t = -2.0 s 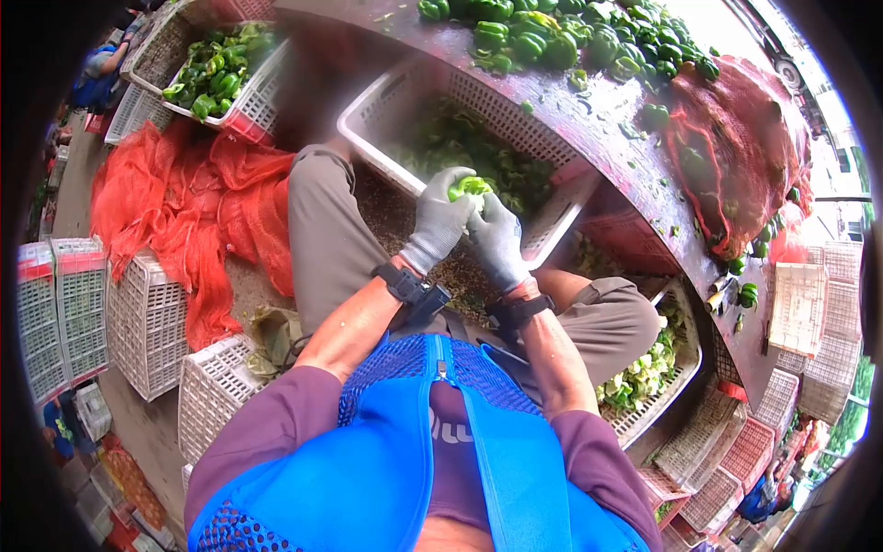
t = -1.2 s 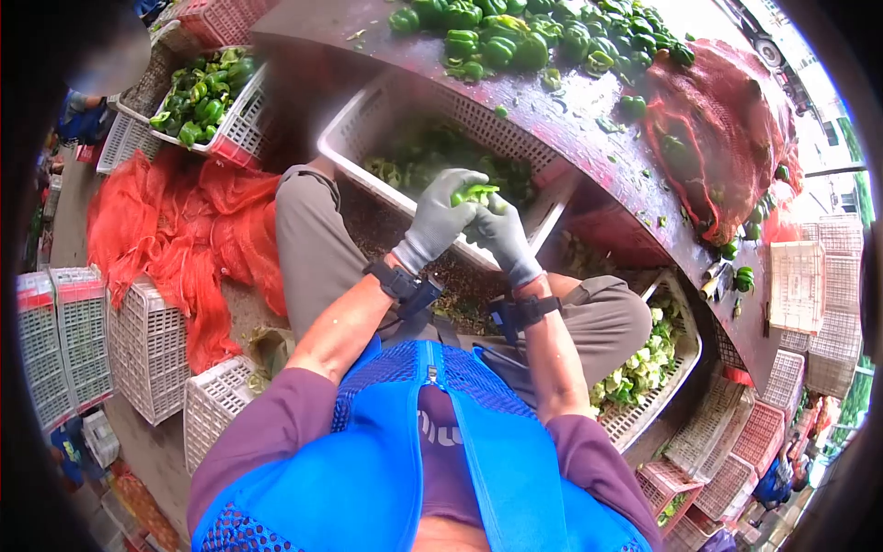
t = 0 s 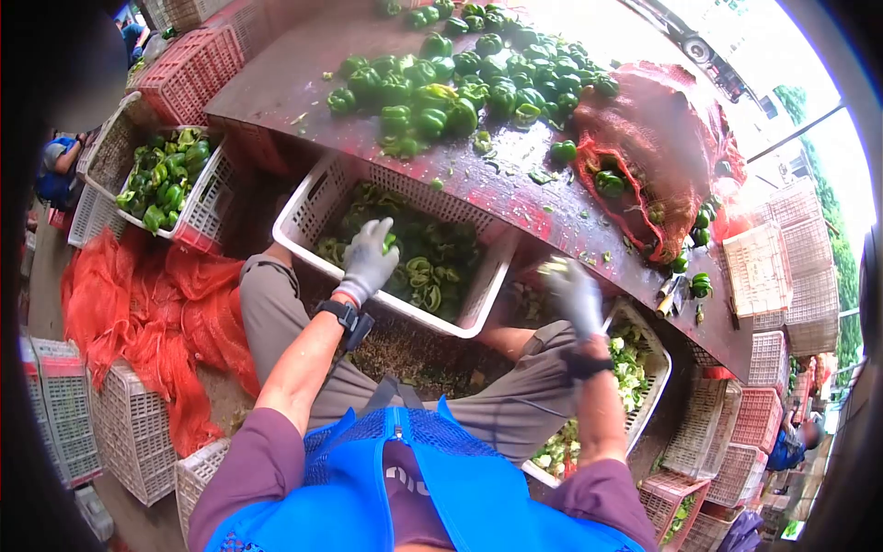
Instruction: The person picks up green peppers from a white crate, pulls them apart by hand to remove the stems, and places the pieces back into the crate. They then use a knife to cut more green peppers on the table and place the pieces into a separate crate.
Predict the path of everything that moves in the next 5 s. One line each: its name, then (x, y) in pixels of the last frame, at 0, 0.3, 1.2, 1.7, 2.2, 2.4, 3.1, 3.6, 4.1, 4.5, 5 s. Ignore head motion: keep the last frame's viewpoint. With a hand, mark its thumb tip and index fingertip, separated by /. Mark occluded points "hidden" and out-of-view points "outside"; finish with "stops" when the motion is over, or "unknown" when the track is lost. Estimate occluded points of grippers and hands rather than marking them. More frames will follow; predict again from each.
left hand: (394, 252)/(389, 224) (404, 276)/(392, 272) (404, 270)/(389, 268) stops
right hand: (549, 272)/(555, 269) (619, 281)/(629, 264) (451, 163)/(447, 159) (482, 165)/(481, 152) (555, 262)/(551, 243) (448, 179)/(440, 151) (378, 146)/(378, 136) (402, 138)/(401, 121) (445, 104)/(442, 91) (440, 107)/(432, 104) (419, 102)/(428, 71)

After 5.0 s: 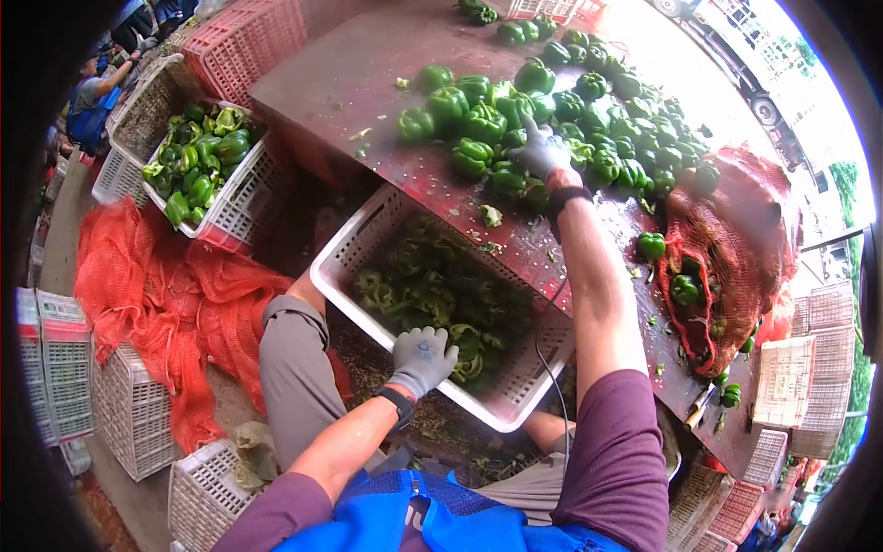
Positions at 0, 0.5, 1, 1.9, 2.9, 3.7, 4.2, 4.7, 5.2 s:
green bell pepper: (542, 149) (564, 200) (413, 385) (413, 355) (433, 381) (471, 348) (474, 346) (543, 369) hidden
left hand: (455, 349)/(438, 343) (459, 344)/(440, 308) (416, 388)/(422, 376) (413, 355)/(413, 353) (439, 384)/(440, 355) (457, 343)/(451, 312) (480, 352)/(473, 345) (478, 348)/(463, 311) (493, 348)/(493, 329)
right hand: (512, 153)/(529, 113) (564, 193)/(546, 182) (420, 365)/(420, 355) (429, 333)/(429, 345) (440, 388)/(448, 362) (473, 361)/(487, 333) (469, 356)/(483, 334) (548, 379)/(558, 360) (696, 438)/(705, 434)

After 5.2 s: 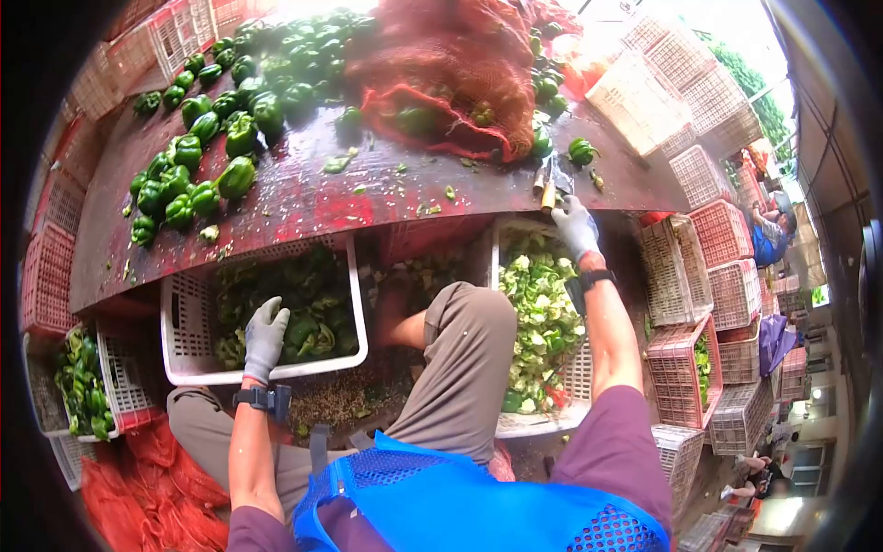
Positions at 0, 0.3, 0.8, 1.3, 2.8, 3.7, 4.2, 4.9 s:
cleaver with wooden handle: (555, 179) (555, 179) (555, 179) (555, 179) (347, 146) (245, 182) (314, 137) (277, 139)
green bell pepper: (236, 177) (236, 177) (236, 177) (236, 177) (249, 187) (247, 194) (276, 170) (118, 221)
left hand: (283, 312)/(277, 299) (273, 293)/(267, 280) (287, 308)/(282, 294) (294, 315)/(289, 302) (238, 179)/(237, 184) (235, 183)/(231, 187) (273, 178)/(270, 167) (125, 220)/(114, 207)
right hand: (553, 210)/(565, 200) (559, 181)/(569, 180) (568, 215)/(566, 208) (582, 218)/(589, 207) (370, 193)/(366, 166) (259, 214)/(262, 213) (306, 184)/(306, 166) (270, 174)/(275, 157)

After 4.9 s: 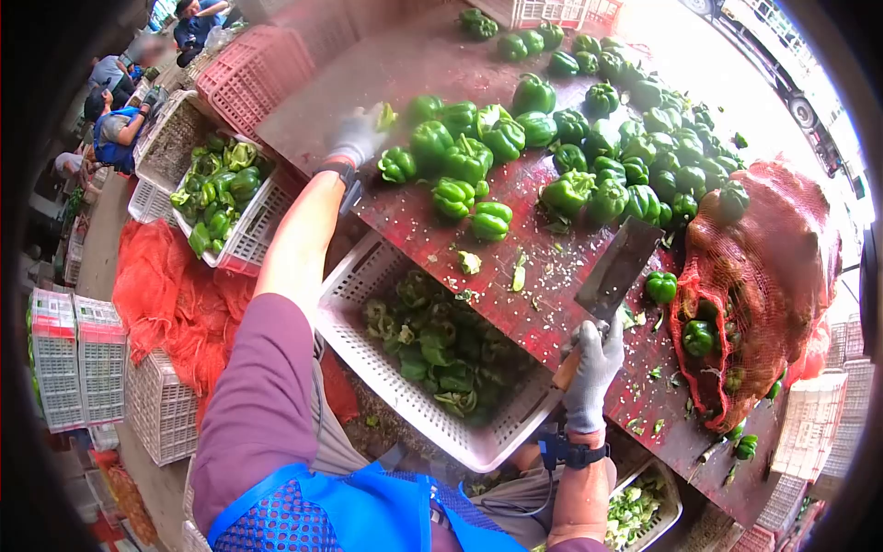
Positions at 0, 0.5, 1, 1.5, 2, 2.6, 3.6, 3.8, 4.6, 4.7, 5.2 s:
cleaver with wooden handle: (614, 273) (598, 260) (586, 258) (578, 256) (565, 231) (600, 243) (551, 177) (536, 163) (441, 142) (449, 147) (581, 316)
green bell pepper: (468, 159) (478, 161) (545, 230) (549, 234) (544, 230) (583, 247) stops
green bell pepper: hidden hidden (492, 162) (492, 162) (492, 162) (486, 163) (522, 176) (512, 173) stops
left hand: (385, 134)/(382, 106) (485, 183)/(485, 146) (537, 242)/(547, 209) (538, 228)/(537, 217) (536, 226)/(536, 218) (489, 166)/(481, 141) (520, 181)/(513, 176) (500, 179)/(490, 176) (375, 182)/(365, 162) (391, 179)/(375, 148) (396, 192)/(395, 155)
right hand: (587, 325)/(601, 299) (575, 317)/(590, 287) (569, 317)/(582, 288) (557, 317)/(575, 287) (572, 289)/(570, 264) (584, 300)/(596, 268) (529, 203)/(525, 200) (518, 188)/(517, 183) (439, 187)/(448, 176) (446, 192)/(451, 171) (604, 374)/(593, 343)

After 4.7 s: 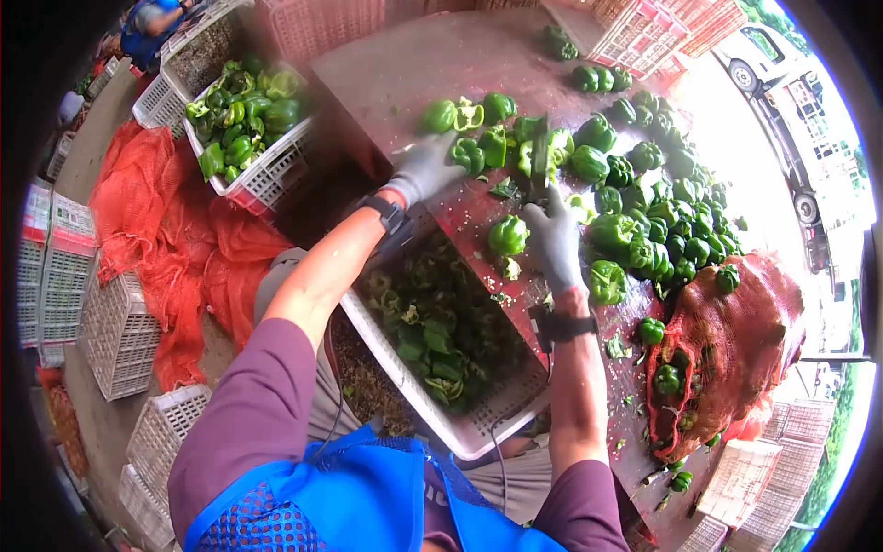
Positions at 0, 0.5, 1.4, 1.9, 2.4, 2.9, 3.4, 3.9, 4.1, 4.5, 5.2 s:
cleaver with wooden handle: (539, 166) (594, 341) (610, 378) stops
green bell pepper: (466, 155) (470, 167) (538, 409) (520, 437) (491, 423) (460, 454) (471, 425) (456, 424) (454, 392) (468, 388) (469, 405)
left hand: (462, 169)/(455, 132) (472, 185)/(477, 149) (522, 425)/(554, 396) (505, 445)/(529, 440) (484, 424)/(505, 432) (465, 443)/(479, 447) (477, 438)/(486, 430) (472, 433)/(477, 421) (467, 398)/(470, 384) (467, 392)/(475, 377) (468, 423)/(475, 405)
right hand: (531, 208)/(536, 189) (602, 393)/(603, 366) (543, 439)/(547, 442) outside/(613, 544) (567, 526)/(576, 501) (490, 467)/(488, 453) (483, 431)/(501, 407) (484, 428)/(493, 409) (503, 436)/(498, 408) (487, 413)/(480, 406) (466, 421)/(472, 418)

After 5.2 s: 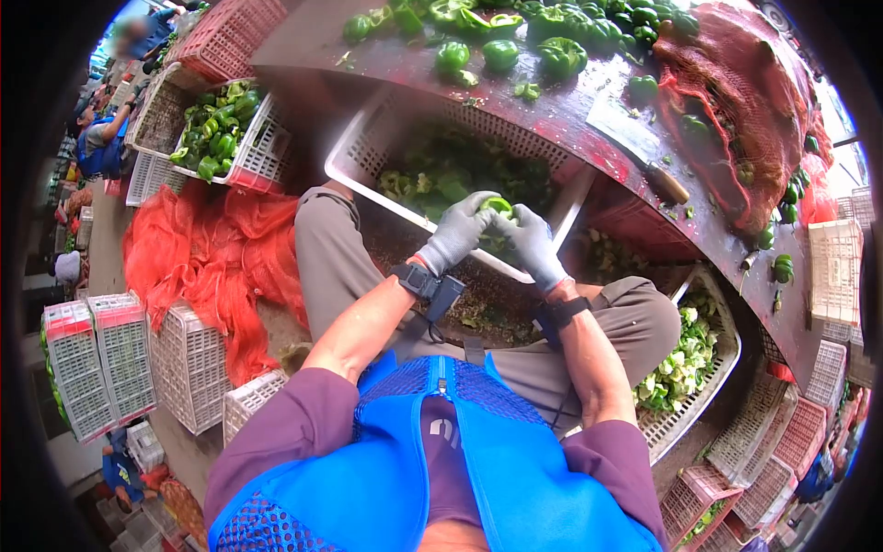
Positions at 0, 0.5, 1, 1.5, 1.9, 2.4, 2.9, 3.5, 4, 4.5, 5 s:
green bell pepper: (451, 59) (451, 59) (451, 59) (451, 59) (451, 59) (451, 59) (451, 51) (470, 69) (509, 151) (497, 151) (467, 150)
left hand: (496, 216)/(496, 198) (504, 210)/(505, 198) (440, 168)/(434, 160) (431, 185)/(433, 177) (451, 166)/(456, 162) (598, 257)/(625, 217) (469, 55)/(447, 38) (457, 64)/(481, 49) (523, 171)/(500, 124) (501, 159)/(496, 133) (457, 129)/(480, 139)
right hand: (495, 218)/(506, 223) (511, 205)/(516, 205) (513, 206)/(517, 205) (486, 200)/(481, 196) (451, 163)/(450, 167) (471, 192)/(481, 179) (527, 170)/(523, 157) (595, 188)/(608, 174) (546, 130)/(520, 135) (508, 133)/(504, 140) (484, 143)/(486, 117)

